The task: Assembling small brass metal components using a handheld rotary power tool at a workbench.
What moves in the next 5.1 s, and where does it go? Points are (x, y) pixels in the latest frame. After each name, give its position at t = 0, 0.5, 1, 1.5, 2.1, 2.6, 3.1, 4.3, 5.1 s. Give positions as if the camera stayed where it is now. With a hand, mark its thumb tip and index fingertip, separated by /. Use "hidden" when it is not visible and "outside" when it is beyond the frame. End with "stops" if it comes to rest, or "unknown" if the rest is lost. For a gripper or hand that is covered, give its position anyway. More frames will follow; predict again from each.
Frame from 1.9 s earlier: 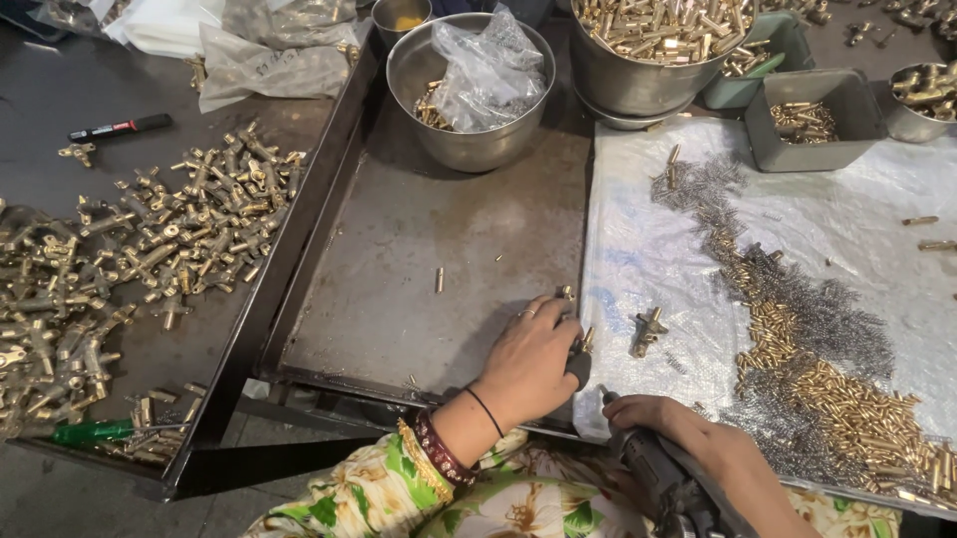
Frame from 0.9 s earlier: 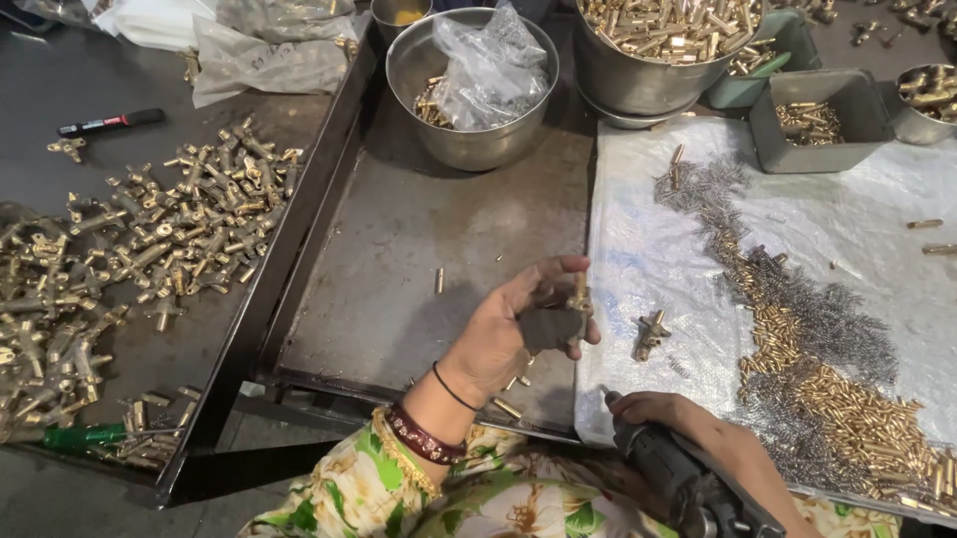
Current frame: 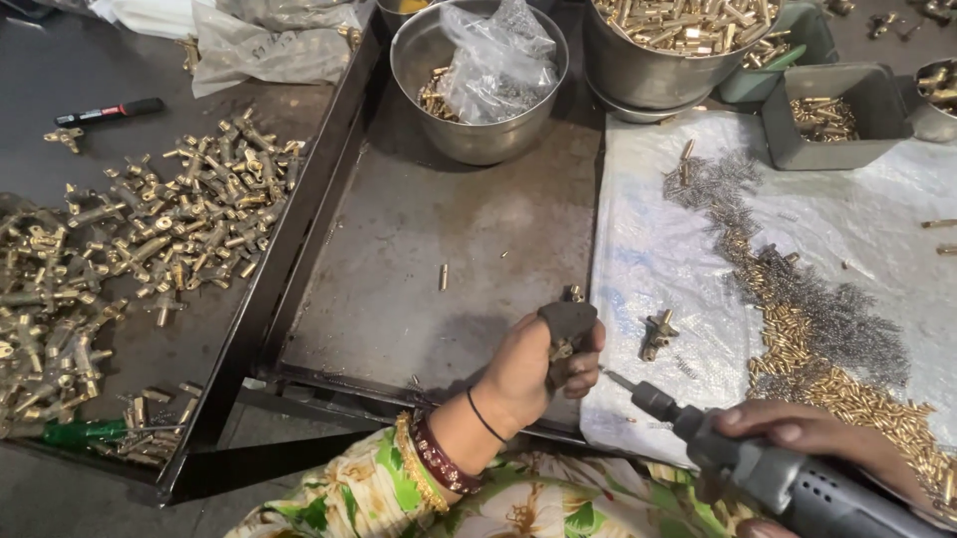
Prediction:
grey rotary power tool: (792, 481) (794, 479) (787, 475) (783, 474) (781, 472) (783, 472) (792, 426) hidden (721, 399)
brass valve body: (564, 350) (584, 366) (586, 372) (588, 360) (588, 363) (589, 362) (560, 347) hidden hidden
left hand: (580, 308)/(590, 345) (608, 319)/(622, 359) (614, 330)/(624, 368) (603, 314)/(620, 366) (600, 321)/(631, 357) (602, 319)/(633, 361) (573, 304)/(593, 325) (704, 376)/(733, 314) (657, 286)/(664, 256)
right hand: (729, 504)/(762, 430) (745, 510)/(770, 431) (727, 489)/(752, 419) (720, 485)/(742, 417) (723, 489)/(741, 419) (726, 492)/(746, 422) (718, 427)/(726, 377) (766, 343)/(696, 351) outside/(935, 161)

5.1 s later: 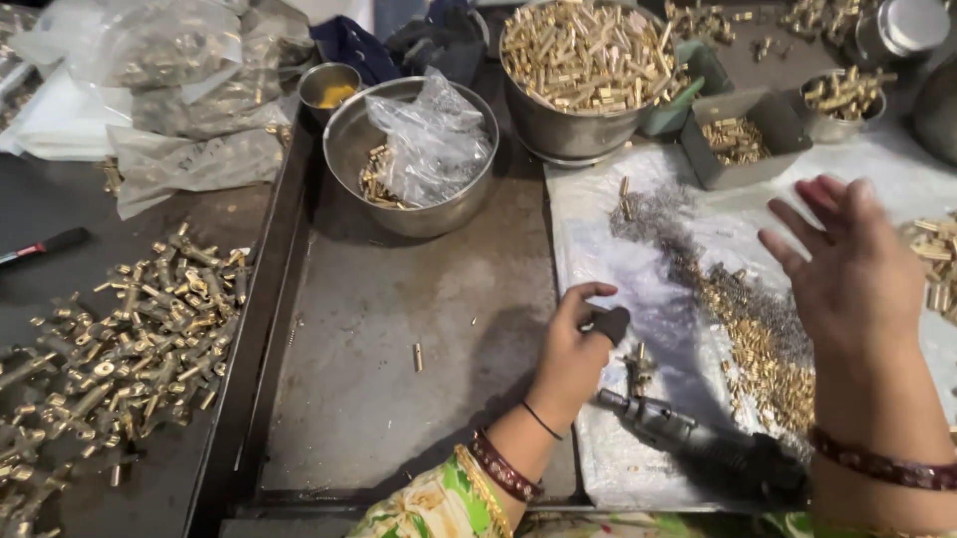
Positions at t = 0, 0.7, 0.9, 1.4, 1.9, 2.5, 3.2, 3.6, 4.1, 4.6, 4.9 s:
grey rotary power tool: (703, 442) (703, 442) (703, 442) (703, 442) (703, 442) (703, 442) (689, 422) (726, 431) (752, 394) (767, 382) (804, 418)
brass valve body: hidden (605, 341) (600, 337) (600, 343) (601, 349) (608, 350) hidden hidden hidden (656, 418) (655, 409)
left hand: (620, 326)/(620, 296) (603, 321)/(624, 305) (605, 306)/(625, 310) (603, 309)/(623, 302) (606, 312)/(627, 305) (614, 309)/(636, 313) (635, 397)/(649, 372) (645, 433)/(656, 433) (663, 437)/(668, 433) (685, 461)/(690, 419) (681, 453)/(691, 414)
right hand: (888, 183)/(830, 176) (731, 355)/(731, 336) (723, 354)/(730, 336) (630, 362)/(621, 341) (625, 363)/(625, 344) (646, 369)/(655, 352) (688, 456)/(666, 381) (706, 479)/(667, 413) (743, 471)/(767, 430) (738, 394)/(697, 354) (781, 447)/(733, 377)

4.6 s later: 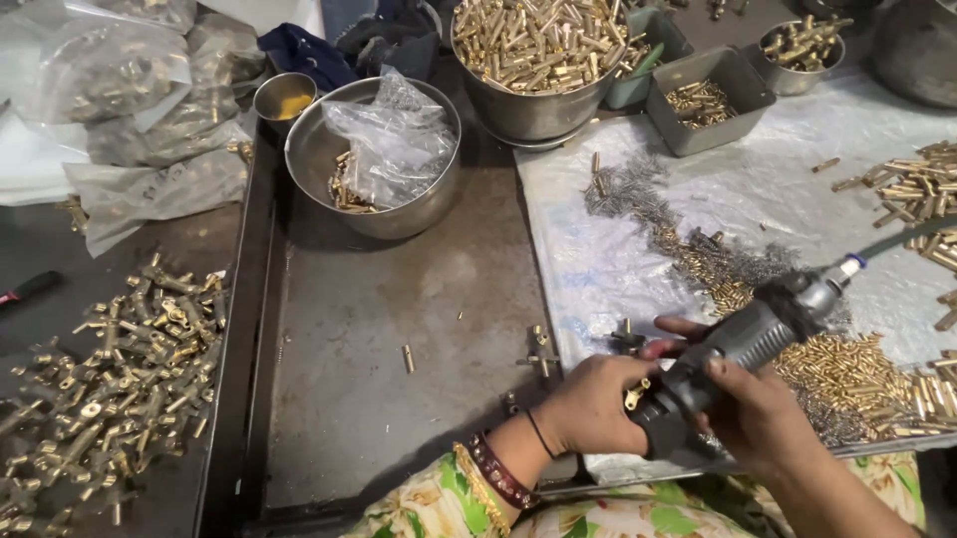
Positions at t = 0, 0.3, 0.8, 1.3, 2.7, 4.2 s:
grey rotary power tool: (736, 347) (773, 379) (793, 423) (801, 432) (802, 414) (734, 496)
brass valve body: (636, 396) (632, 387) (572, 372) (575, 376) (604, 418) (588, 410)
left hand: (667, 435)/(669, 392) (661, 429)/(668, 388) (571, 317)/(603, 351) (569, 317)/(618, 355) (587, 385)/(626, 373) (608, 359)/(646, 384)
right hand: (712, 362)/(672, 327) (755, 410)/(705, 345) (724, 455)/(744, 360) (738, 461)/(759, 387) (784, 450)/(758, 383) outside/(727, 525)

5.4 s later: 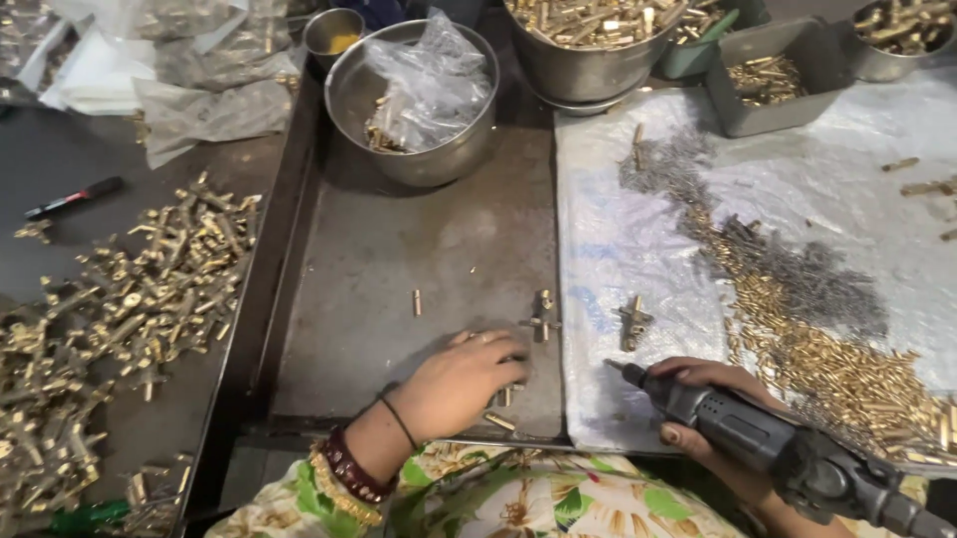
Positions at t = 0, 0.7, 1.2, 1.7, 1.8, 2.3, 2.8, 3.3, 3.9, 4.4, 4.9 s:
grey rotary power tool: (755, 436) (811, 446) (773, 471) (743, 474) (736, 474) (773, 473) (750, 477) (756, 476) (783, 457) (759, 469) (780, 470)
brass valve body: (507, 389) (564, 354) (579, 354) (583, 361) (583, 361) hidden hidden hidden hidden hidden hidden
brass valve body: (543, 315) (543, 315) (543, 315) (543, 315) (543, 315) (543, 315) (543, 298) (550, 320) (560, 350) (589, 359) (593, 359)
left hand: (483, 388)/(521, 370) (578, 329)/(588, 320) (591, 311)/(609, 354) (595, 313)/(619, 347) (596, 316)/(620, 347) (431, 283)/(439, 263) (540, 331)/(545, 285) (501, 337)/(519, 303) (581, 318)/(575, 344) (600, 319)/(619, 358) (606, 314)/(621, 354)
right hand: (663, 432)/(683, 384) (734, 457)/(757, 390) (705, 478)/(743, 409) (700, 495)/(723, 435) (716, 489)/(720, 442) (711, 489)/(740, 425) (681, 486)/(714, 431) (684, 483)/(712, 434) (711, 479)/(770, 391) (692, 485)/(737, 394) (713, 488)/(745, 404)

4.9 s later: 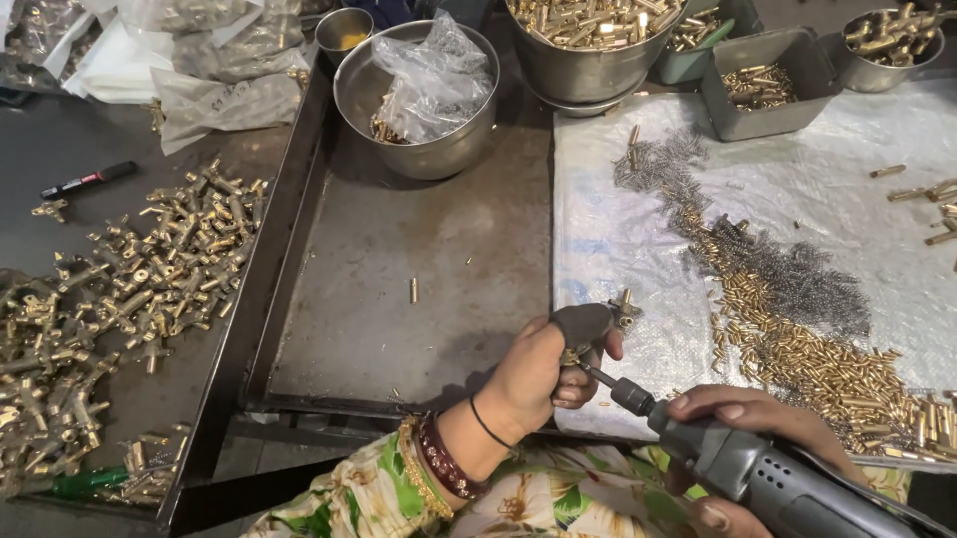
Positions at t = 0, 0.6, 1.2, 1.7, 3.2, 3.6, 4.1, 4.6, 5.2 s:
grey rotary power tool: (755, 471) (753, 472) (752, 468) (788, 416) (794, 435) (788, 433) (787, 438) (786, 438) (772, 452)
left hand: (594, 314)/(608, 354) (588, 301)/(619, 361) (588, 308)/(615, 356) (585, 328)/(615, 349) (577, 314)/(609, 334) (585, 320)/(617, 338) stops
right hand: (690, 487)/(723, 405) (695, 491)/(725, 410) (692, 489)/(722, 410) (762, 432)/(739, 366) (748, 456)/(745, 380) (749, 452)/(741, 375) (738, 455)/(736, 381) (737, 456)/(735, 381) (709, 467)/(728, 399)

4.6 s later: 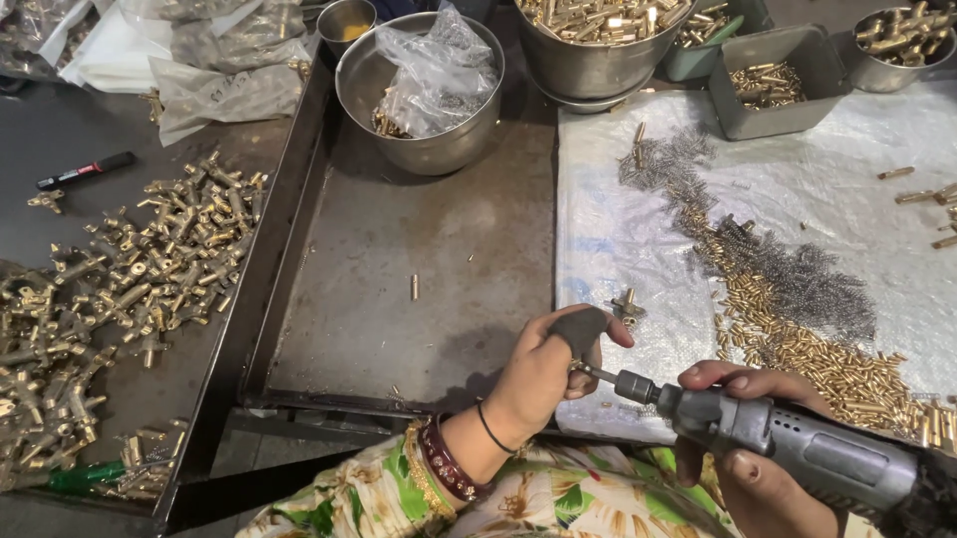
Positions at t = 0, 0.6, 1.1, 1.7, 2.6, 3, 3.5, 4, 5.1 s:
grey rotary power tool: (792, 442) (778, 457) (751, 475) (741, 487) (740, 484) (743, 478) (742, 477) (741, 474) (734, 475)
left hand: (591, 318)/(621, 342) (583, 316)/(618, 341) (590, 318)/(623, 351) (596, 325)/(626, 358) stops
right hand: (742, 461)/(741, 384) (713, 471)/(734, 402) (689, 488)/(721, 421) (676, 491)/(708, 435) (678, 492)/(710, 431) (681, 491)/(709, 431) (683, 490)/(712, 428) (679, 488)/(709, 425) (675, 489)/(705, 428)

